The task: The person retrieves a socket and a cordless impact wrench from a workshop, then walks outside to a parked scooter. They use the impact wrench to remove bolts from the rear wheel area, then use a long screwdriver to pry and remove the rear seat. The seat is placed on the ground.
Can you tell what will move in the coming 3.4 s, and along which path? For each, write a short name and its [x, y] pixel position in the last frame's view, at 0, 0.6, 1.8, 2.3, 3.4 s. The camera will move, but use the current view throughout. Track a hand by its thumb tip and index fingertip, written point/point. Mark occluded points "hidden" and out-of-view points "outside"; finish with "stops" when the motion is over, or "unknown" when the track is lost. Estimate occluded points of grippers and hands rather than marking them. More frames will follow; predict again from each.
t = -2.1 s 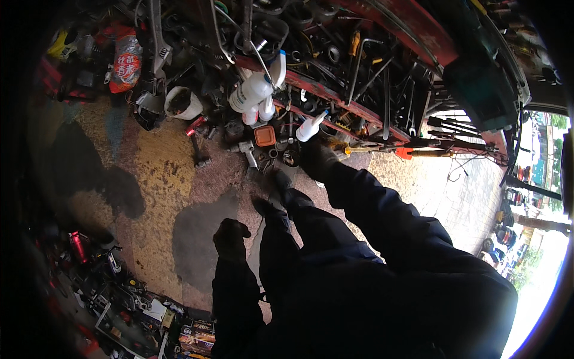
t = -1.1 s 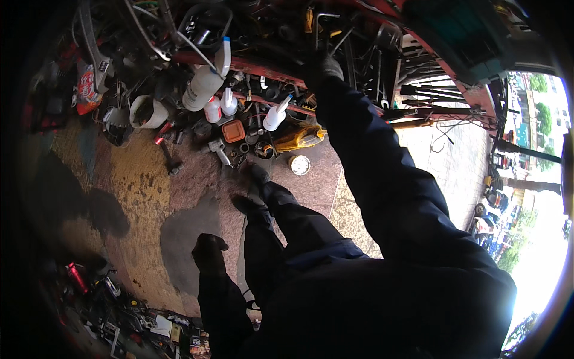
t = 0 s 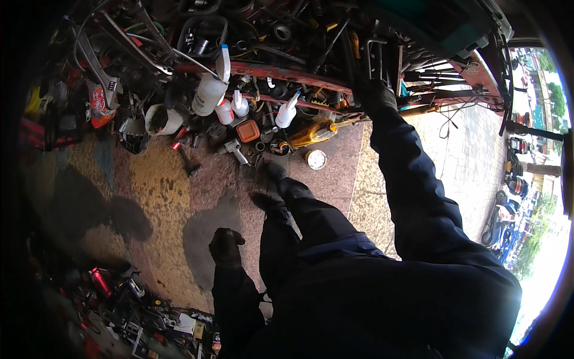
left hand: [224, 230]/[235, 238] [226, 236]/[236, 244] [224, 230]/[233, 238] [225, 233]/[235, 240] [160, 213]/[176, 203]
right hand: [356, 86]/[365, 81] [290, 62]/[294, 50] [284, 50]/[287, 40] [278, 52]/[283, 40] [249, 206]/[242, 197]

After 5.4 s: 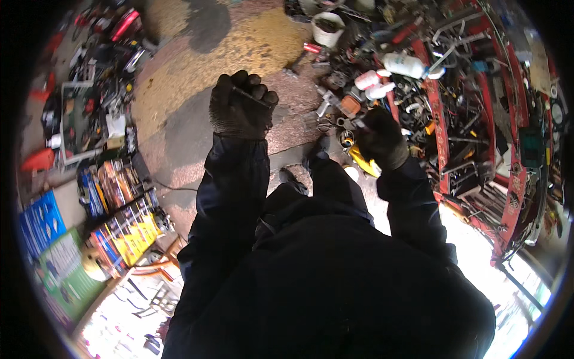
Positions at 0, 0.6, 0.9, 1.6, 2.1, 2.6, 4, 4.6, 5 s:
chrome socket extension bar: [361, 124] [180, 264] [206, 302] hidden hidden hidden hidden hidden hidden
slim metal socket bit: [251, 97] [166, 273] [202, 309] [302, 315] [332, 312] [330, 346] outside outside outside
left hand: [223, 80]/[242, 75] [157, 280]/[155, 273] [195, 317]/[192, 312] [310, 314]/[313, 316] [329, 314]/[331, 307] [327, 346]/[327, 343] outside outside outside
right hand: [367, 130]/[372, 126] [193, 257]/[192, 250] [211, 296]/[208, 294] [245, 321]/[245, 319] [258, 342]/[257, 340] [257, 334]/[256, 331] outside outside outside

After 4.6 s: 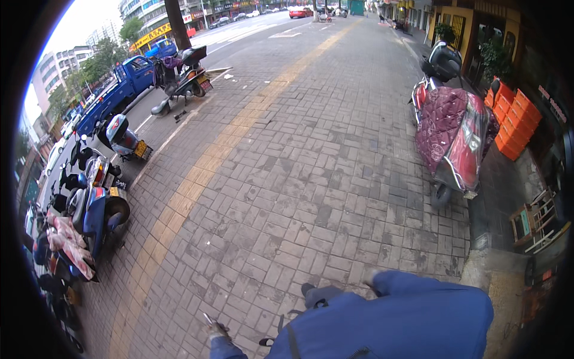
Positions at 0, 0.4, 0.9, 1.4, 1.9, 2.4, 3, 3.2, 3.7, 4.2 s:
chrome socket extension bar: hidden hidden hidden hidden [143, 114] [144, 102] [153, 88] [158, 87] [165, 90] [175, 98]
slim metal socket bit: [208, 319] [209, 297] [162, 173] [137, 137] [142, 112] [144, 101] [155, 86] [160, 85] [171, 88] [181, 95]
left hand: [213, 320]/[212, 321] [217, 299]/[215, 302] [163, 176]/[163, 181] [139, 136]/[140, 139] [143, 112]/[144, 114] [145, 101]/[145, 102] [155, 86]/[155, 88] [161, 85]/[159, 86] [171, 89]/[169, 90] [181, 95]/[179, 97]
right hand: [362, 282]/[361, 279] [234, 175]/[237, 174] [238, 148]/[241, 149] [167, 113]/[169, 113] [178, 112]/[181, 112] [173, 101]/[176, 101] [174, 104]/[175, 105] [174, 96]/[174, 97] [170, 98]/[170, 100] [177, 110]/[178, 113]

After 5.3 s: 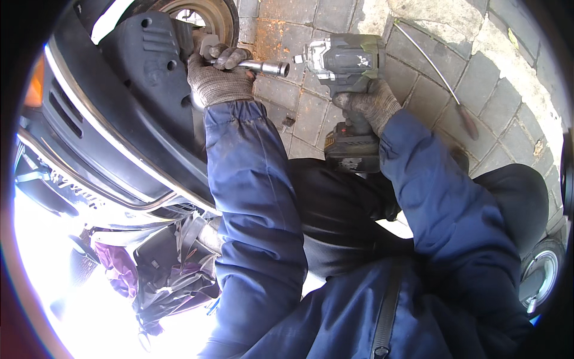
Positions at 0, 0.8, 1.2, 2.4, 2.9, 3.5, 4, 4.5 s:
cordless impact wrench: [350, 79] [339, 86] [321, 89] [267, 71] [265, 69] [314, 71] [388, 75] [403, 77]
chrome socket extension bar: [260, 66] [257, 61] [250, 63] [206, 57] [203, 56] [237, 49] [350, 28] [364, 31]
slim metal socket bit: [211, 59] hidden hidden hidden hidden [198, 50] [306, 13] [331, 16]
left hand: [193, 54]/[204, 54] [200, 48]/[206, 51] [196, 44]/[202, 47] [183, 44]/[190, 44] [182, 50]/[186, 44] [206, 43]/[216, 38] [207, 36]/[214, 35] [184, 46]/[185, 37]
right hand: [338, 105]/[340, 86] [319, 112]/[323, 93] [319, 91]/[303, 81] [268, 68]/[253, 63] [279, 63]/[259, 58] [300, 96]/[296, 83] [382, 79]/[375, 72] [395, 77]/[395, 77]

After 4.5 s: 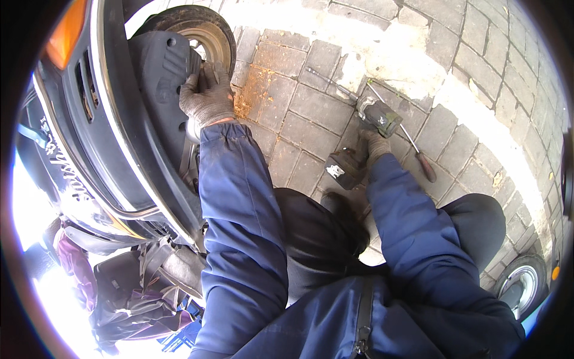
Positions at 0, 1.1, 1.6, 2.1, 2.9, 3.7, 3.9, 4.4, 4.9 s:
cordless impact wrench: [370, 130] [260, 184] [260, 184] [260, 184] [260, 184] [260, 184] [331, 145] [353, 137] [325, 138]
chrome socket extension bar: [341, 89] hidden hidden [317, 102] [317, 102] [317, 102] [336, 100] [351, 100] [320, 112]
slim metal socket bit: [315, 73] hidden hidden hidden [311, 78] [311, 78] [329, 83] [296, 98] [254, 120]
left hand: [193, 75]/[194, 67] [179, 129]/[188, 116] [181, 127]/[188, 119] [191, 123]/[195, 119] unknown
right hand: [363, 130]/[362, 131] [163, 30]/[167, 36] [157, 33]/[162, 34] [159, 29]/[162, 32] [132, 37]/[138, 41] [332, 133]/[334, 135] [357, 144]/[365, 142] [363, 139]/[377, 140] [340, 151]/[348, 143]

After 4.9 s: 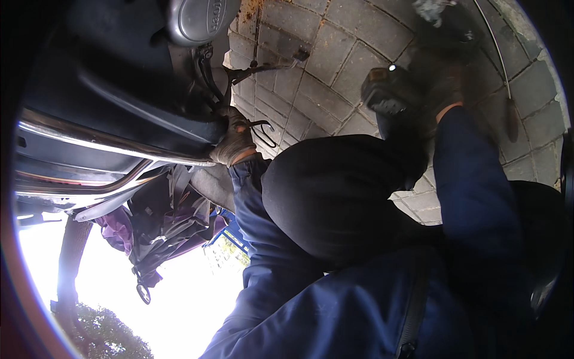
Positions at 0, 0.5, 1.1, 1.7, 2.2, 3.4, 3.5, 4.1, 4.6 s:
cordless impact wrench: [430, 49] [368, 47] [319, 77] [305, 89] [306, 96] [299, 174] stops
chrome socket extension bar: outside [269, 36] [240, 91] [228, 106] [235, 108] [232, 127] [231, 127] [244, 133] [238, 128]
slim metal socket bit: outside [198, 60] [212, 104] [209, 108] [212, 107] [217, 110] [216, 110] [229, 121] [225, 113]
left hand: [209, 137]/[208, 121] [204, 139]/[207, 121] [206, 139]/[212, 122] [208, 144]/[214, 121] [236, 125]/[223, 118] unknown
right hand: [411, 52]/[421, 43] [356, 84]/[355, 69] [323, 113]/[321, 95] [311, 115]/[305, 98] [310, 138]/[314, 106] [304, 175]/[301, 143] [303, 176]/[300, 144] [314, 183]/[310, 153] [309, 178]/[306, 150]

